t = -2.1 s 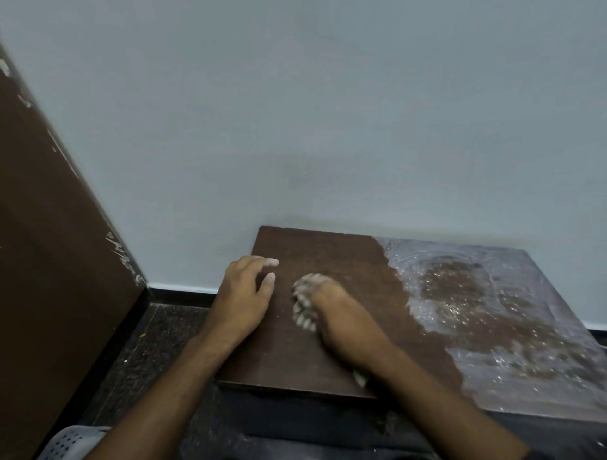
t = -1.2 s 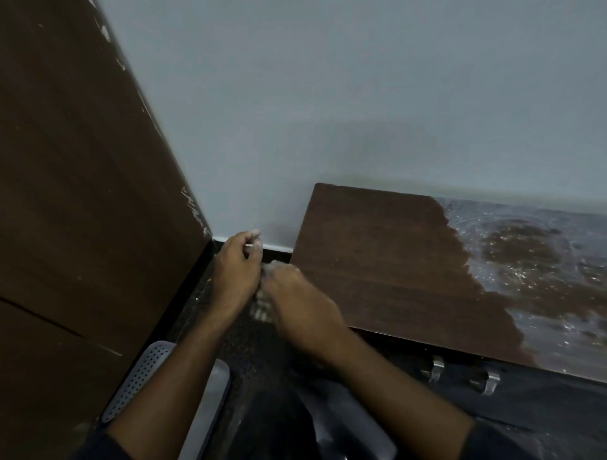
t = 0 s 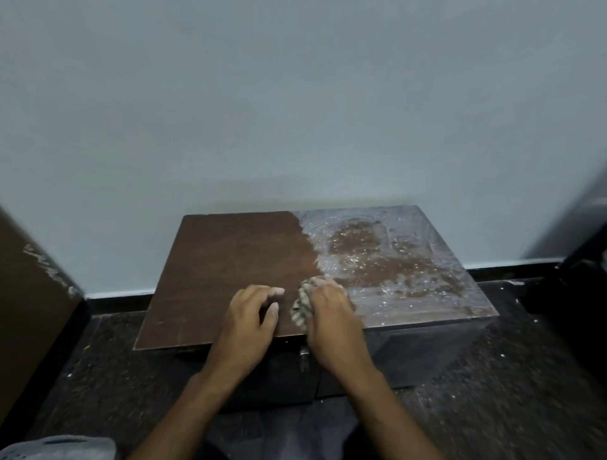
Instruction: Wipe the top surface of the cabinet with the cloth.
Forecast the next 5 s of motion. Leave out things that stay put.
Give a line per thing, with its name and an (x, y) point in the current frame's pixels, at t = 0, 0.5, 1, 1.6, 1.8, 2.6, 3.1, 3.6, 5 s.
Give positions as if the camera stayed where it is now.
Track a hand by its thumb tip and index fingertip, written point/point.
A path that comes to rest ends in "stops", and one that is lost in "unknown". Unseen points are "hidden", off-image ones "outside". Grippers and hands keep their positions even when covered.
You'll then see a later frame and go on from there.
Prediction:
checkered cleaning cloth: (303, 304) (307, 281) (307, 280) (314, 261) (310, 250) (321, 241) (322, 230) (317, 233) (322, 225)
left hand: (274, 305)/(284, 293) (280, 287)/(290, 277) (301, 255)/(308, 244) (292, 251)/(298, 241) (289, 252)/(293, 238) (275, 242)/(282, 231) (289, 233)/(294, 223) (301, 226)/(304, 215) (255, 213)/(259, 205)
right hand: (309, 307)/(304, 287) (312, 278)/(317, 254) (313, 291)/(309, 268) (329, 268)/(319, 247) (320, 250)/(318, 236) (330, 241)/(327, 228) (330, 231)/(327, 217) (323, 233)/(322, 219) (333, 231)/(325, 210)

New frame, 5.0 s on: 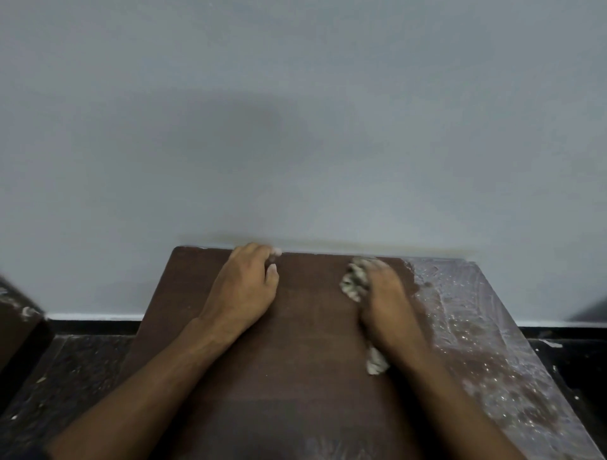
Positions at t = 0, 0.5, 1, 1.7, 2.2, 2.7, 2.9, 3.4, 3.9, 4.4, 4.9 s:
checkered cleaning cloth: (356, 281) (358, 320) (311, 421) (374, 380) (355, 374) (287, 295) (318, 314) (339, 352) (372, 269) (387, 430) (433, 426)
left hand: (272, 264)/(278, 250) (317, 288)/(323, 274) (309, 321)/(316, 303) (316, 376)/(323, 356) (267, 371)/(279, 351) (249, 337)/(261, 317) (263, 331)/(273, 311) (322, 314)/(331, 296) (360, 308)/(366, 289) (385, 355)/(397, 339) (407, 384)/(421, 376)
right hand: (371, 292)/(362, 261) (371, 333)/(363, 298) (323, 434)/(308, 390) (387, 394)/(381, 354) (367, 384)/(365, 346) (297, 301)/(289, 280) (335, 322)/(319, 291) (356, 358)/(342, 318) (384, 272)/(380, 253) (396, 446)/(385, 392) (446, 447)/(446, 396)

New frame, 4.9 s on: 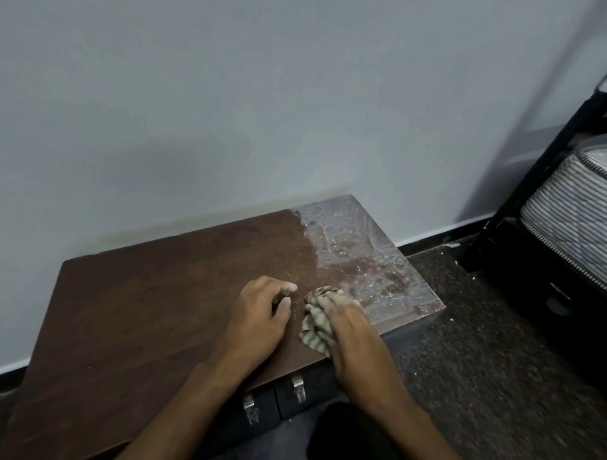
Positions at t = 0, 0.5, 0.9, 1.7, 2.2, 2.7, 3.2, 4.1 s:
checkered cleaning cloth: (317, 322) (317, 329) (336, 303) (329, 269) (317, 249) (289, 255) (306, 215) (249, 318)
left hand: (288, 299)/(298, 289) (303, 300)/(313, 287) (301, 298)/(310, 284) (293, 279)/(302, 266) (283, 261)/(294, 249) (275, 237)/(282, 224) (269, 224)/(278, 213) (235, 232)/(249, 222)
right hand: (328, 333)/(323, 298) (329, 339)/(320, 310) (347, 313)/(342, 288) (338, 268)/(334, 243) (322, 247)/(319, 228) (291, 258)/(284, 236) (312, 217)/(310, 203) (249, 319)/(237, 308)

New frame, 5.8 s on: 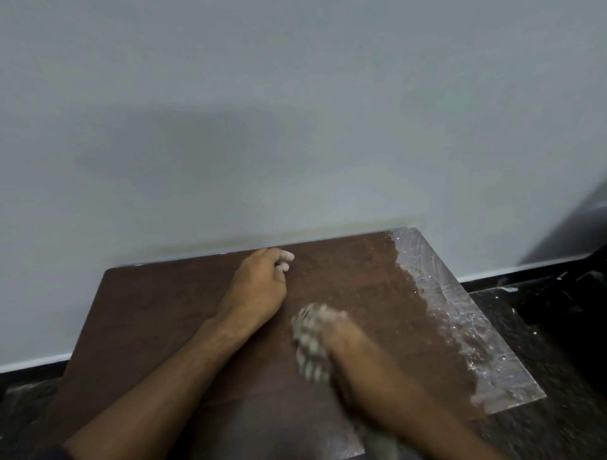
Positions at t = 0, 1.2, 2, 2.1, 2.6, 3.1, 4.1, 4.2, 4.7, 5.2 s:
checkered cleaning cloth: (311, 342) (405, 347) (504, 364) (507, 358) (435, 351) (403, 351) (413, 270) (404, 264) (373, 266) (373, 240)
left hand: (274, 264)/(293, 254) (360, 320)/(372, 310) (454, 364)/(470, 354) (454, 363)/(469, 352) (440, 339)/(451, 323) (400, 315)/(408, 300) (393, 277)/(396, 263) (386, 272)/(389, 259) (368, 254)/(374, 248) (343, 247)/(350, 238)
right hand: (325, 335)/(304, 313) (420, 362)/(409, 325) (523, 385)/(516, 350) (520, 371)/(522, 341) (436, 366)/(442, 336) (409, 355)/(399, 321) (422, 272)/(423, 245) (411, 265)/(410, 244) (376, 266)/(372, 244) (377, 241)/(378, 226)

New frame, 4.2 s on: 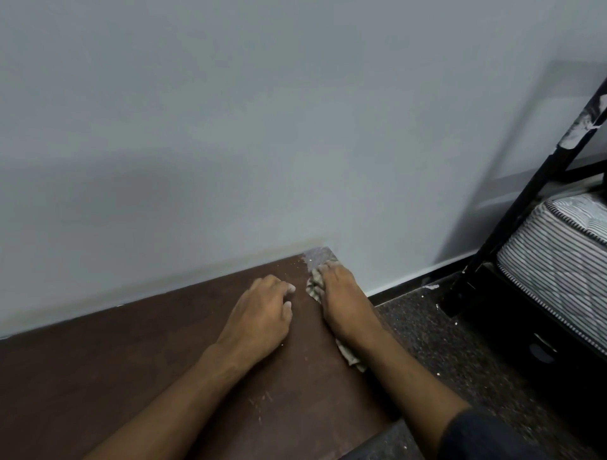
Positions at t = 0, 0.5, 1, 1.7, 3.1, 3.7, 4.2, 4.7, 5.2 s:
checkered cleaning cloth: (316, 285) (284, 292) (287, 265) (293, 295) (283, 326) outside (84, 376) (11, 425) outside
left hand: (291, 298)/(295, 284) (275, 282)/(281, 275) (251, 279)/(258, 268) (260, 287)/(268, 277) (128, 365)/(150, 343) outside outside outside outside
right hand: (321, 286)/(319, 265) (287, 292)/(283, 270) (290, 266)/(290, 251) (302, 297)/(290, 276) (270, 292)/(285, 283) outside (87, 365)/(87, 342) (25, 424)/outside outside

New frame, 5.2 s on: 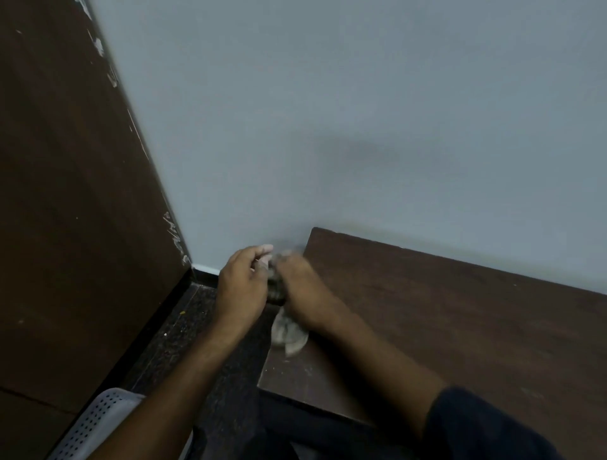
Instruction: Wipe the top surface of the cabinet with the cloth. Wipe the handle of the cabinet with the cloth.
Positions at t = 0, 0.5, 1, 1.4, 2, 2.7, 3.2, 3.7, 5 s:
checkered cleaning cloth: (280, 299) (293, 344) (397, 362) (335, 290) (337, 353) (237, 409) outside outside outside
left hand: (262, 257)/(268, 244) (270, 313)/(279, 299) (264, 390)/(273, 372) (243, 368)/(252, 348) (268, 360)/(279, 343) (216, 395)/(230, 373) unknown
right hand: (282, 281)/(276, 273) (297, 338)/(298, 300) (407, 372)/(401, 339) (337, 293)/(342, 274) (343, 339)/(331, 314) (245, 429)/(231, 397) unknown

